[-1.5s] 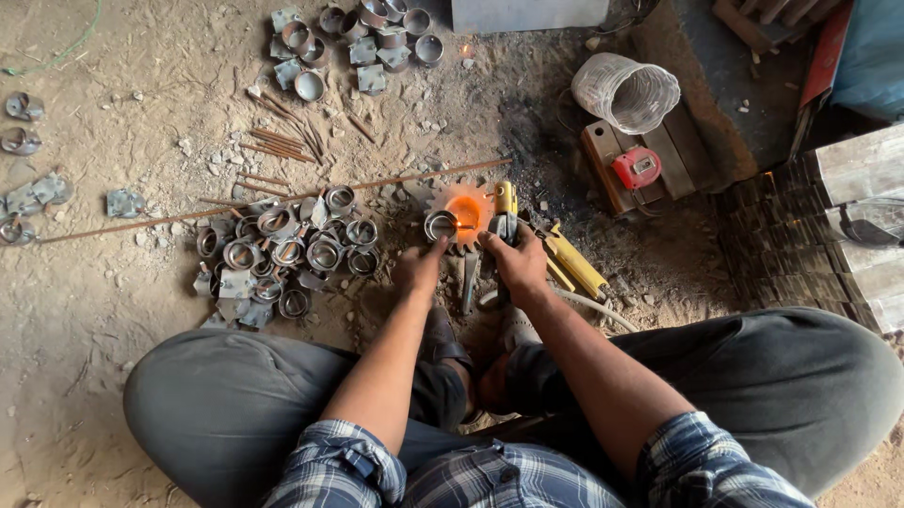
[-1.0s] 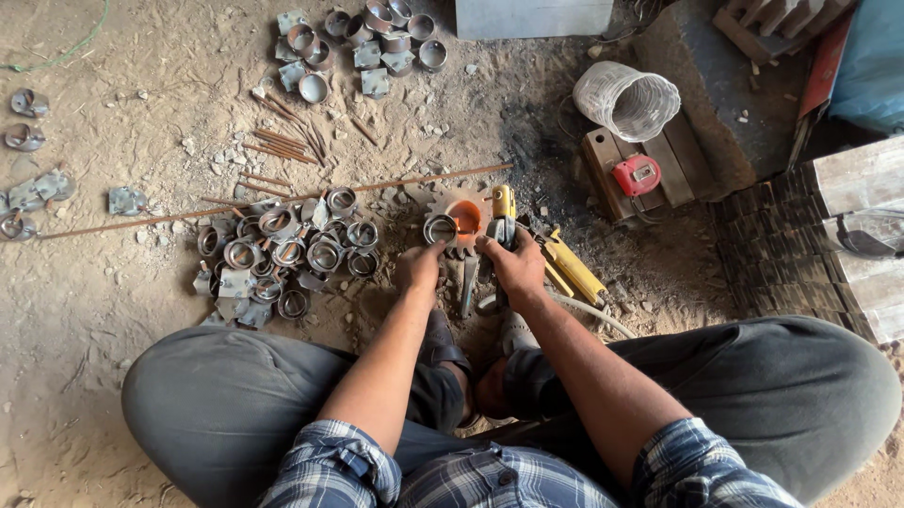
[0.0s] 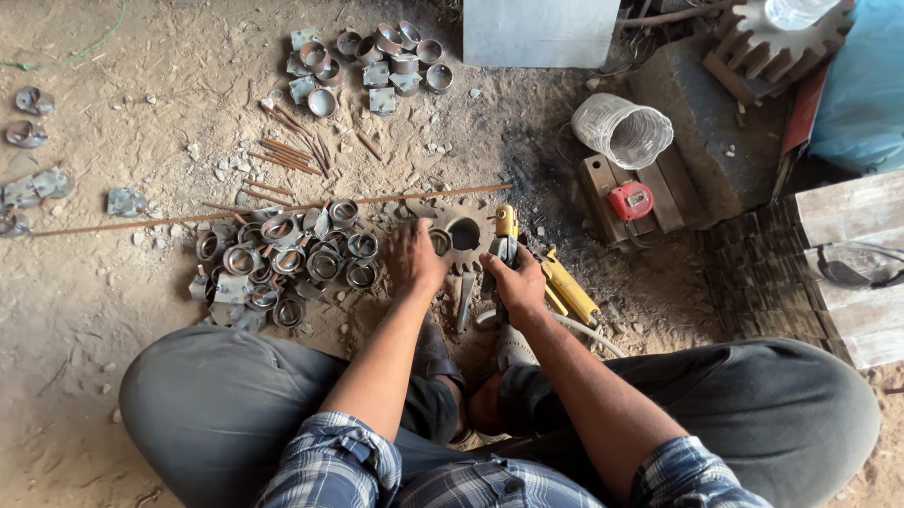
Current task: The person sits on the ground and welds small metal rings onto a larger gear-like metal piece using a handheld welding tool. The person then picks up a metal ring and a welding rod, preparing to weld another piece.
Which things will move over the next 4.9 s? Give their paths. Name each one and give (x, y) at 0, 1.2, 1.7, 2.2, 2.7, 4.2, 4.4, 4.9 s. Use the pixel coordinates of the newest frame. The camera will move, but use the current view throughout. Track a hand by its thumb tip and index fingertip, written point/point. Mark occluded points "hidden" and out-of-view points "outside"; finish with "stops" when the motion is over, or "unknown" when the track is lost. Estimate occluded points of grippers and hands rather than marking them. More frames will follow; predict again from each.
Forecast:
yellow welding electrode holder: (506, 236) (485, 253) (491, 250) (485, 255) (488, 259) (489, 258) (491, 261) (504, 243)
left hand: (453, 258)/(427, 225) (446, 254)/(446, 206) (447, 255)/(447, 204) (451, 257)/(447, 205) (452, 255)/(447, 207) (446, 252)/(439, 213) (447, 235)/(444, 211) (439, 239)/(435, 204)
right hand: (485, 256)/(497, 256) (468, 280)/(483, 273) (473, 274)/(488, 266) (467, 279)/(483, 269) (471, 281)/(473, 273) (470, 280)/(489, 266) (474, 285)/(475, 276) (484, 264)/(494, 258)

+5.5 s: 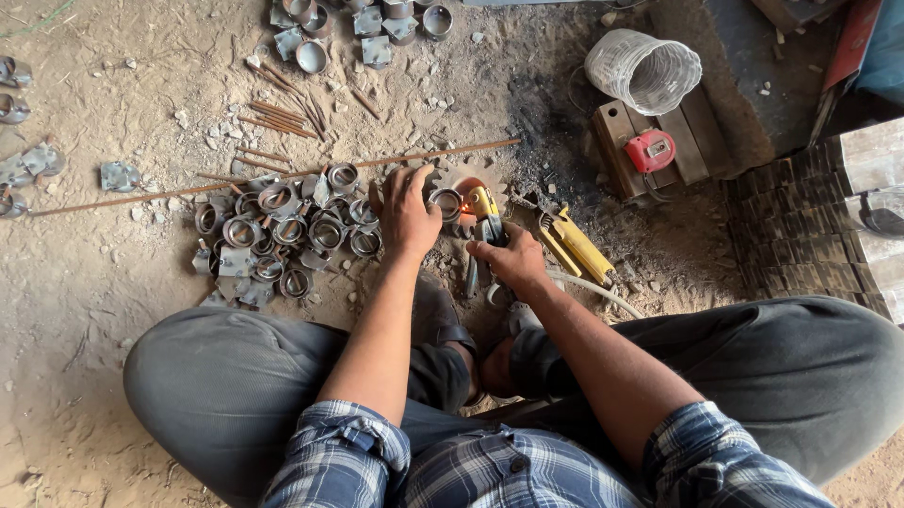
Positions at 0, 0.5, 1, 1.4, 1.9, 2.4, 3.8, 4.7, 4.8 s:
right hand: (471, 247)/(486, 237) (468, 248)/(483, 238) (474, 246)/(481, 234) (481, 233)/(492, 225) (479, 242)/(487, 238) (475, 244)/(489, 237) (478, 252)/(485, 253) (493, 230)/(489, 230) (496, 230)/(490, 233)

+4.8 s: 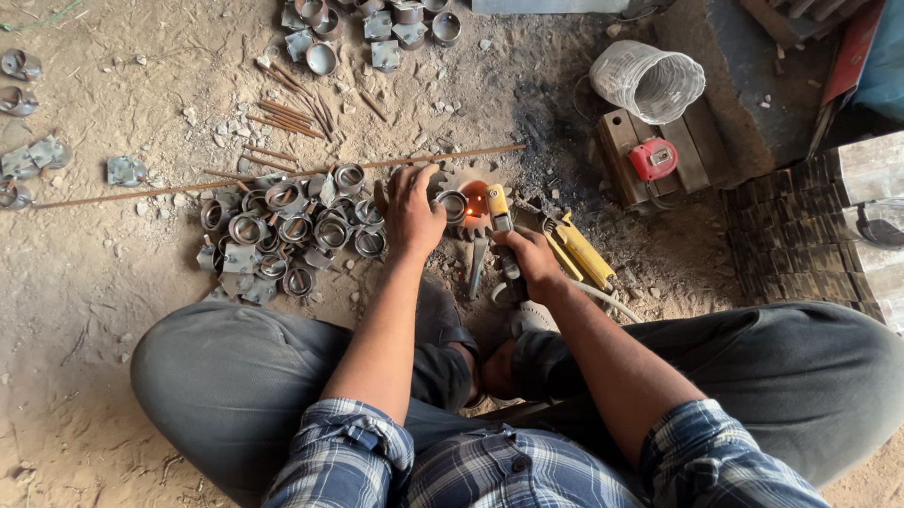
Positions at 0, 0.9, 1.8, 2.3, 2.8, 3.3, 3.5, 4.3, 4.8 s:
yellow welding electrode holder: (500, 214) (495, 214) (494, 219) (499, 222) (513, 200) (513, 204) (511, 205) (539, 199) (585, 197)
left hand: (437, 207)/(433, 167) (419, 148)/(411, 104) (389, 196)/(383, 142) (385, 192)/(376, 140) (384, 195)/(376, 143) (383, 195)/(375, 144) (384, 196)/(376, 145) (415, 203)/(415, 152) (428, 221)/(431, 175)
right hand: (500, 236)/(493, 239) (486, 236)/(492, 234) (481, 238)/(493, 240) (483, 233)/(483, 228) (501, 218)/(506, 224) (506, 217)/(504, 223) (507, 221)/(502, 224) (529, 225)/(529, 218) (577, 224)/(596, 211)

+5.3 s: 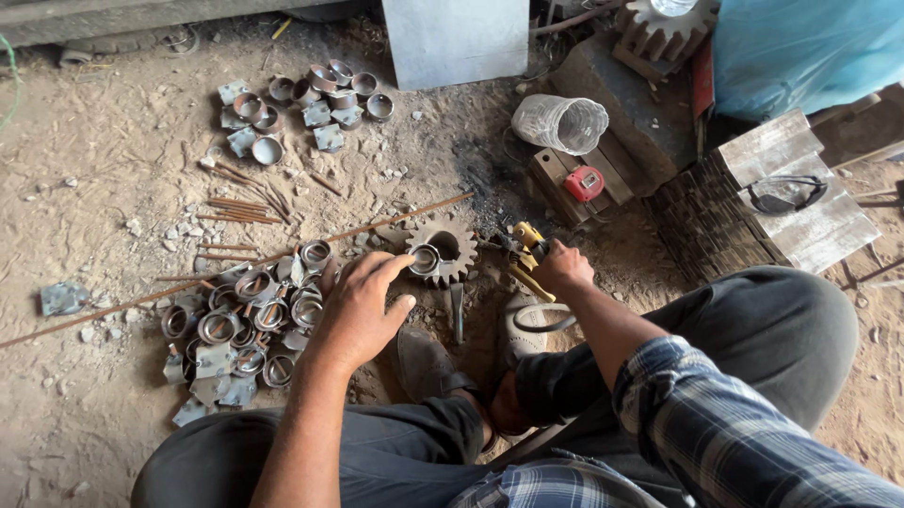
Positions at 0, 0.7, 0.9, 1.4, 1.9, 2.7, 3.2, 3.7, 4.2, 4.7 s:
yellow welding electrode holder: (534, 243) (550, 265) (563, 307) stops
metal ring piece: (424, 260) (424, 260) (424, 260) (424, 260) (436, 275) (425, 271) (345, 269) hidden hidden hidden
left hand: (411, 302)/(409, 258) (383, 292)/(376, 256) (383, 300)/(375, 264) (396, 322)/(389, 294) (499, 418)/(481, 402) (499, 418)/(482, 406) (504, 410)/(491, 380) (477, 392)/(461, 380) (471, 379)/(461, 352) (466, 375)/(459, 354)
right hand: (541, 265)/(549, 253) (541, 253)/(561, 237) (497, 267)/(503, 258) (464, 308)/(469, 302) (455, 288)/(451, 280) (439, 280)/(428, 265) (340, 267)/(340, 259) (529, 268)/(516, 277) (521, 293)/(517, 287) (545, 298)/(547, 295)

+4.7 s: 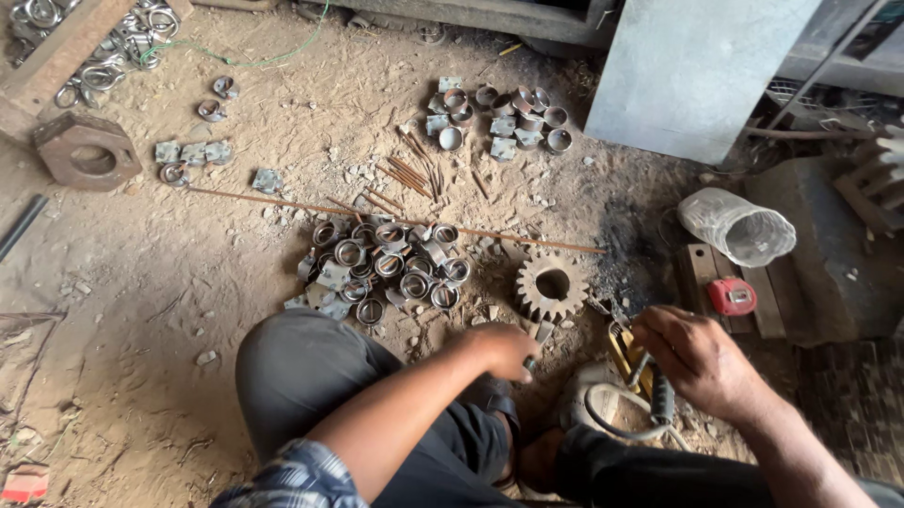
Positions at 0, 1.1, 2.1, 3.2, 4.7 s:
left hand: (525, 385)/(527, 367) (497, 436)/(477, 411) (540, 414)/(535, 392) (551, 403)/(547, 381) (556, 355)/(529, 354)
right hand: (641, 337)/(643, 339) (562, 292)/(574, 280) (640, 321)/(643, 305) (631, 335)/(625, 303) (617, 336)/(605, 298)

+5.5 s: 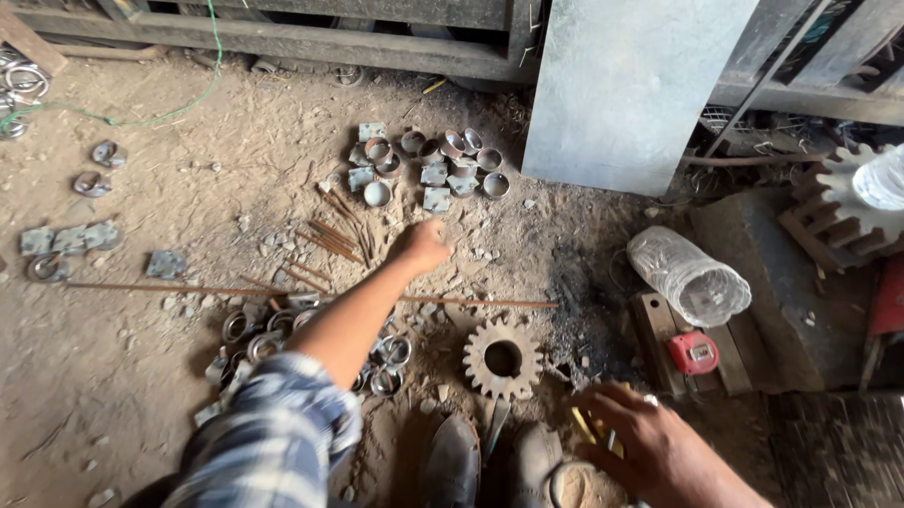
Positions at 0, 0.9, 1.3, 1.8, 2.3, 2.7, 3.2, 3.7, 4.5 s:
metal ring with square plate: (436, 199) (438, 201) (459, 240) (467, 354) (510, 439) (503, 426) (521, 388) (520, 383) (516, 356)
left hand: (450, 242)/(435, 216) (426, 188)/(427, 198) (454, 230)/(454, 231) (462, 363)/(456, 280) (499, 421)/(497, 347) (494, 415)/(507, 346) (449, 385)/(408, 315) (450, 389)/(424, 322) (453, 394)/(432, 332)
right hand: (578, 448)/(568, 399) (594, 427)/(579, 390) (581, 453)/(566, 398) (565, 479)/(559, 424) (539, 433)/(540, 420) (524, 408)/(527, 401) (537, 386)/(534, 392) (531, 388)/(561, 368) (508, 351)/(518, 326)

